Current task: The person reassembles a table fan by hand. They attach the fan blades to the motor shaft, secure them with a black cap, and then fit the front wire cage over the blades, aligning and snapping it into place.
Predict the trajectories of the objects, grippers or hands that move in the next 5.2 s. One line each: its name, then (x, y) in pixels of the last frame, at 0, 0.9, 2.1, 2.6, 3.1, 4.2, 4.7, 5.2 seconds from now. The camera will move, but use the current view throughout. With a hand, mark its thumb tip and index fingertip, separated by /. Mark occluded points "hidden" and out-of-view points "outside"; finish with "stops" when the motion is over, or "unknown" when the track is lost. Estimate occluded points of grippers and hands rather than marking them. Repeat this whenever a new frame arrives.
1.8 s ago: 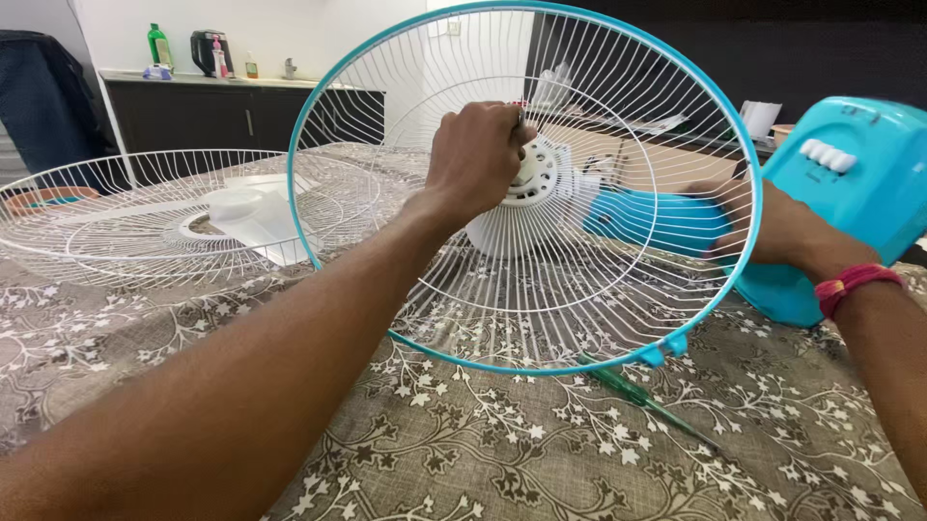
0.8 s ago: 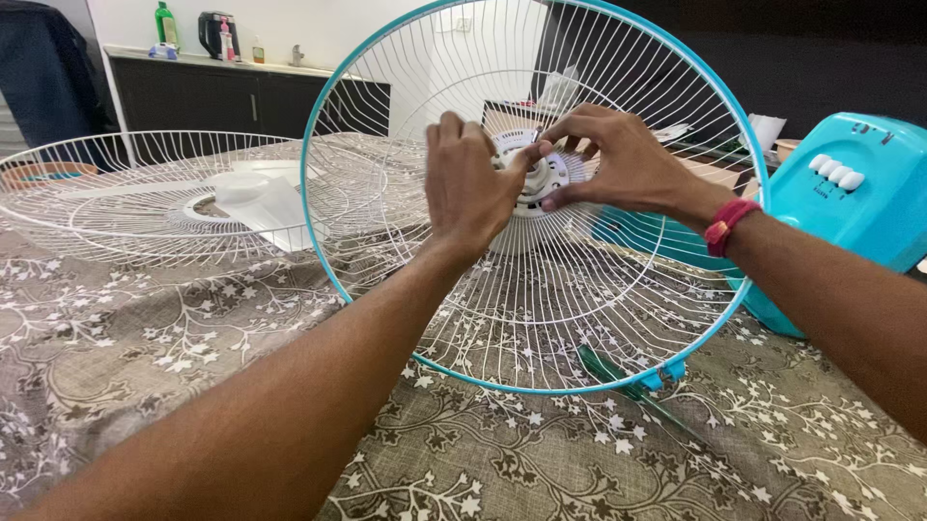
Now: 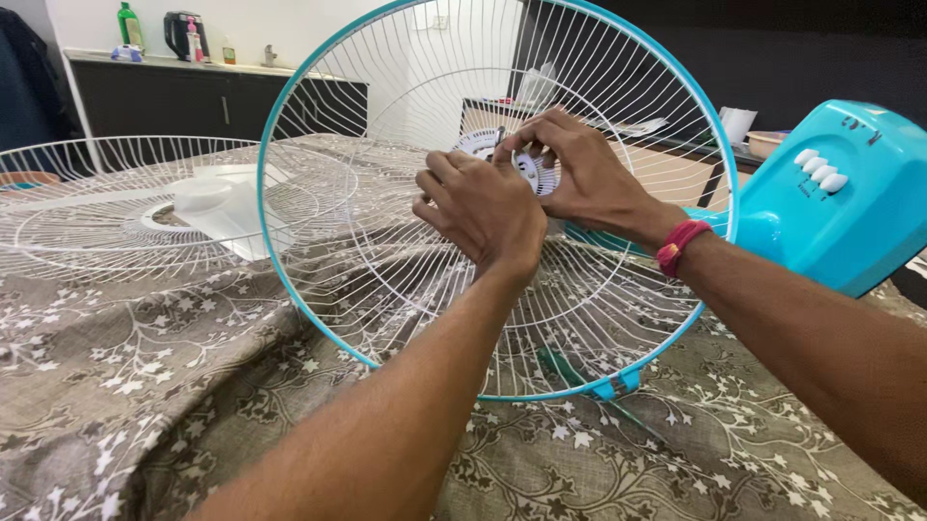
translucent white three-blade fan propeller: (211, 198) (211, 198) (211, 198) (211, 198) (215, 181) (207, 164) (207, 48) (511, 97)
left hand: (509, 137)/(456, 167) (511, 133)/(484, 154) (407, 175)/(407, 165) (226, 178)/(229, 184) (252, 241)/(224, 218) (199, 168)/(195, 185) (194, 19)/(206, 44) (437, 135)/(443, 183)
right hand: (509, 204)/(512, 153) (516, 197)/(522, 156) (588, 342)/(561, 319) (510, 314)/(503, 296) (513, 326)/(503, 304) (517, 324)/(502, 306) (519, 311)/(504, 296) (707, 138)/(649, 152)

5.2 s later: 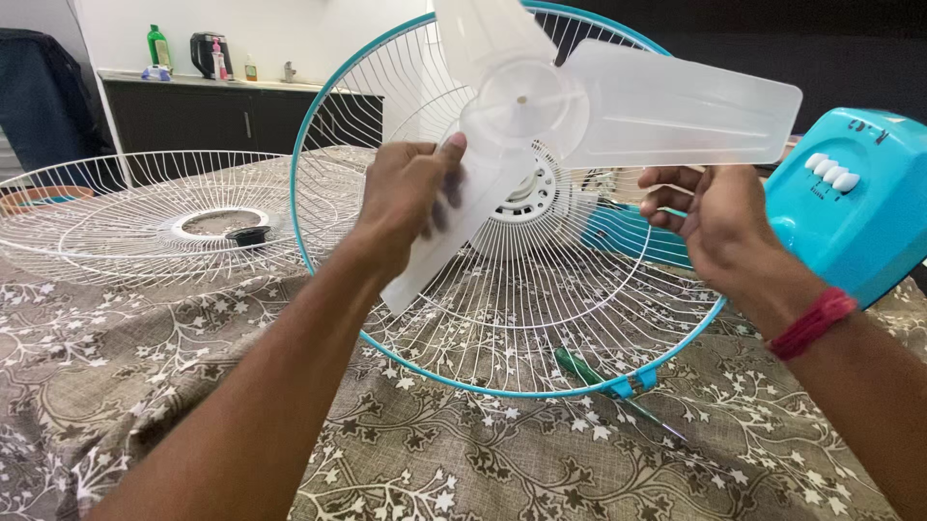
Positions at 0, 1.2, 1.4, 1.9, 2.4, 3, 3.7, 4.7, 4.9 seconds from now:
translucent white three-blade fan propeller: (524, 110) (519, 148) (519, 149) (530, 153) stops
left hand: (455, 145)/(460, 189) (461, 168)/(447, 194) (461, 164)/(446, 133) (522, 132)/(519, 138) (524, 141)/(516, 143) (519, 141)/(514, 146) (517, 145)/(513, 145) (525, 149)/(514, 131) (522, 149)/(515, 140)
right hand: (713, 144)/(657, 158) (641, 155)/(656, 116) (602, 191)/(609, 133) (604, 174)/(607, 157) (593, 169)/(589, 179) (601, 175)/(604, 172) (575, 184)/(584, 157) (618, 166)/(642, 139) (629, 165)/(640, 154)

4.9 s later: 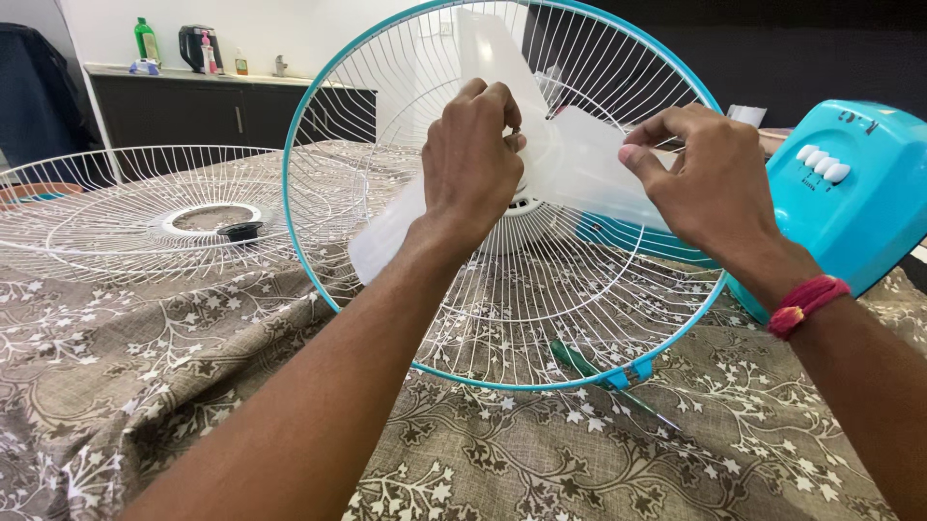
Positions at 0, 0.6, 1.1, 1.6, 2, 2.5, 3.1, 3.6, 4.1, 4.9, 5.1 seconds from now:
translucent white three-blade fan propeller: (529, 145) (525, 146) (523, 142) (525, 142) (528, 144) (524, 142) (512, 146) stops
black blade cap: (240, 230) (240, 230) (240, 230) (240, 230) (240, 230) (240, 230) (240, 230) (240, 230) (240, 230) (234, 169) (232, 156)
left hand: (517, 141)/(511, 132) (513, 130)/(511, 102) (513, 133)/(503, 141) (511, 136)/(516, 133) (512, 135)/(513, 129) (517, 141)/(510, 124) (556, 200)/(492, 107) (559, 237)/(490, 107) (392, 148)/(368, 94) (270, 251)/(263, 242) (263, 249)/(254, 244)
right hand: (626, 156)/(636, 146) (612, 179)/(617, 177) (532, 261)/(523, 247) (589, 165)/(608, 101) (623, 137)/(644, 123) (588, 167)/(590, 165) (533, 143)/(539, 127) (509, 130)/(518, 126) (517, 134)/(524, 130) stops

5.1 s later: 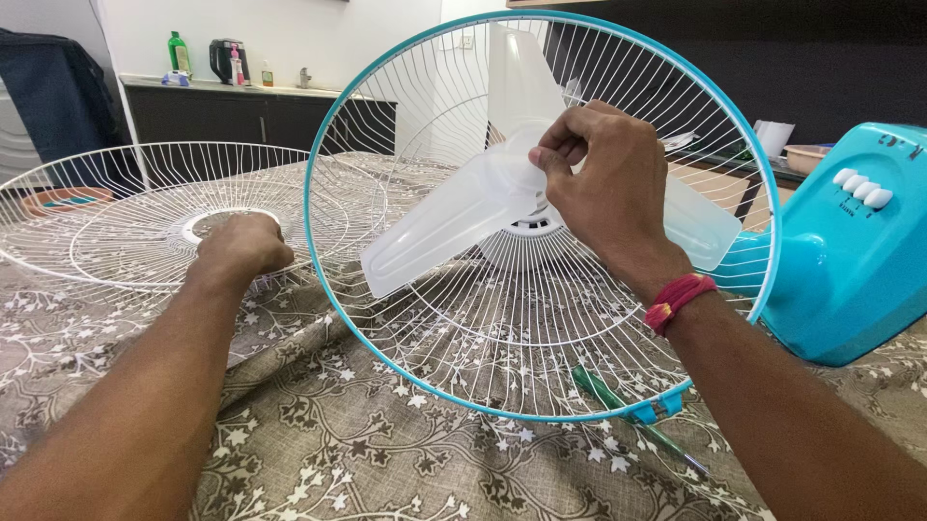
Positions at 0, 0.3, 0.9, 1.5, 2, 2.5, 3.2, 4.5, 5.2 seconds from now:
black blade cap: (258, 170) (257, 151) (527, 133) (545, 154) stops
left hand: (283, 260)/(275, 255) (277, 158)/(246, 169) (526, 110)/(519, 125) (548, 122)/(499, 143) (545, 179)/(502, 136) (547, 192)/(504, 129) (541, 194)/(516, 135) (535, 193)/(522, 129) (534, 195)/(528, 132)
right hand: (541, 156)/(548, 153) (540, 154)/(548, 151) (545, 161)/(549, 149) (525, 184)/(538, 130) (536, 172)/(539, 125) (546, 170)/(542, 124) (561, 155)/(539, 108) (537, 161)/(539, 114) (544, 161)/(537, 117)

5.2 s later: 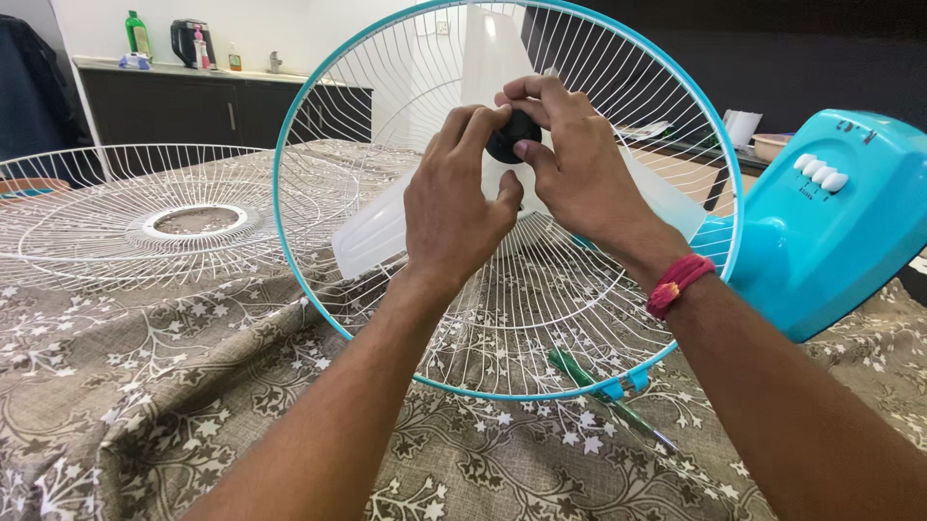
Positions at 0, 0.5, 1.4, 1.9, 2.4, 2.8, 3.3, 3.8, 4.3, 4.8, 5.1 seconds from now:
left hand: (509, 180)/(501, 115) (473, 164)/(500, 119) (530, 182)/(502, 123) (512, 191)/(503, 125) (495, 198)/(496, 123) (465, 165)/(497, 125) (530, 167)/(488, 136) (537, 177)/(485, 117) (523, 176)/(489, 121) (533, 176)/(487, 116) (526, 180)/(485, 100)
right hand: (519, 145)/(510, 99) (519, 144)/(503, 100) (522, 142)/(507, 108) (521, 142)/(503, 107) (494, 152)/(518, 93) (504, 143)/(507, 113) (502, 143)/(505, 110) (518, 142)/(498, 97) (491, 172)/(507, 80) (498, 139)/(495, 99) (511, 142)/(503, 83)

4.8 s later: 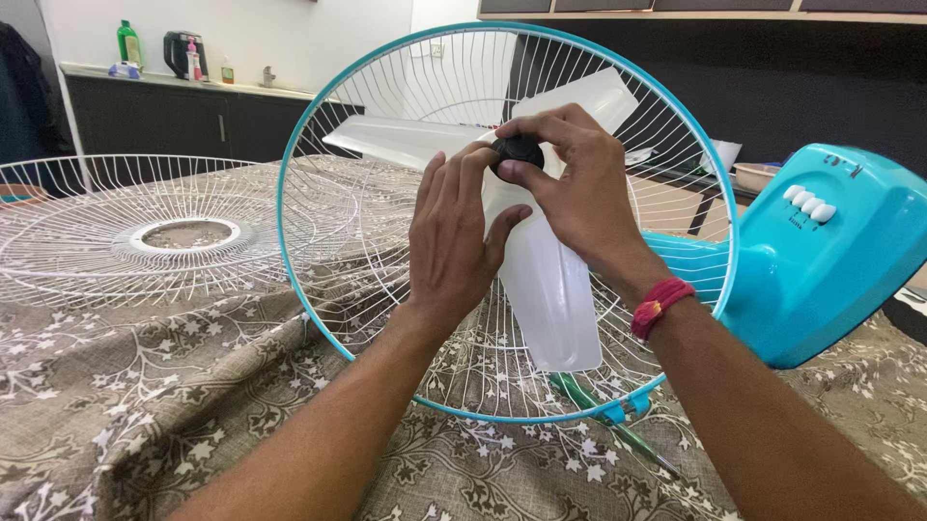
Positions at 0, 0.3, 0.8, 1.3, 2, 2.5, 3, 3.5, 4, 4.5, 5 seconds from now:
left hand: (536, 206)/(493, 148) (529, 209)/(492, 133) (528, 209)/(490, 146) (528, 210)/(495, 143) (533, 212)/(493, 145) (534, 211)/(498, 167) (530, 213)/(485, 133) (528, 214)/(486, 157) (534, 215)/(492, 174) stops
right hand: (502, 169)/(500, 132) (515, 173)/(508, 117) (501, 168)/(520, 136) (505, 166)/(518, 137) (513, 168)/(510, 138) (511, 170)/(520, 116) (544, 144)/(528, 126) (499, 170)/(533, 135) (537, 154)/(536, 134) (524, 159)/(535, 133) (496, 181)/(533, 130)

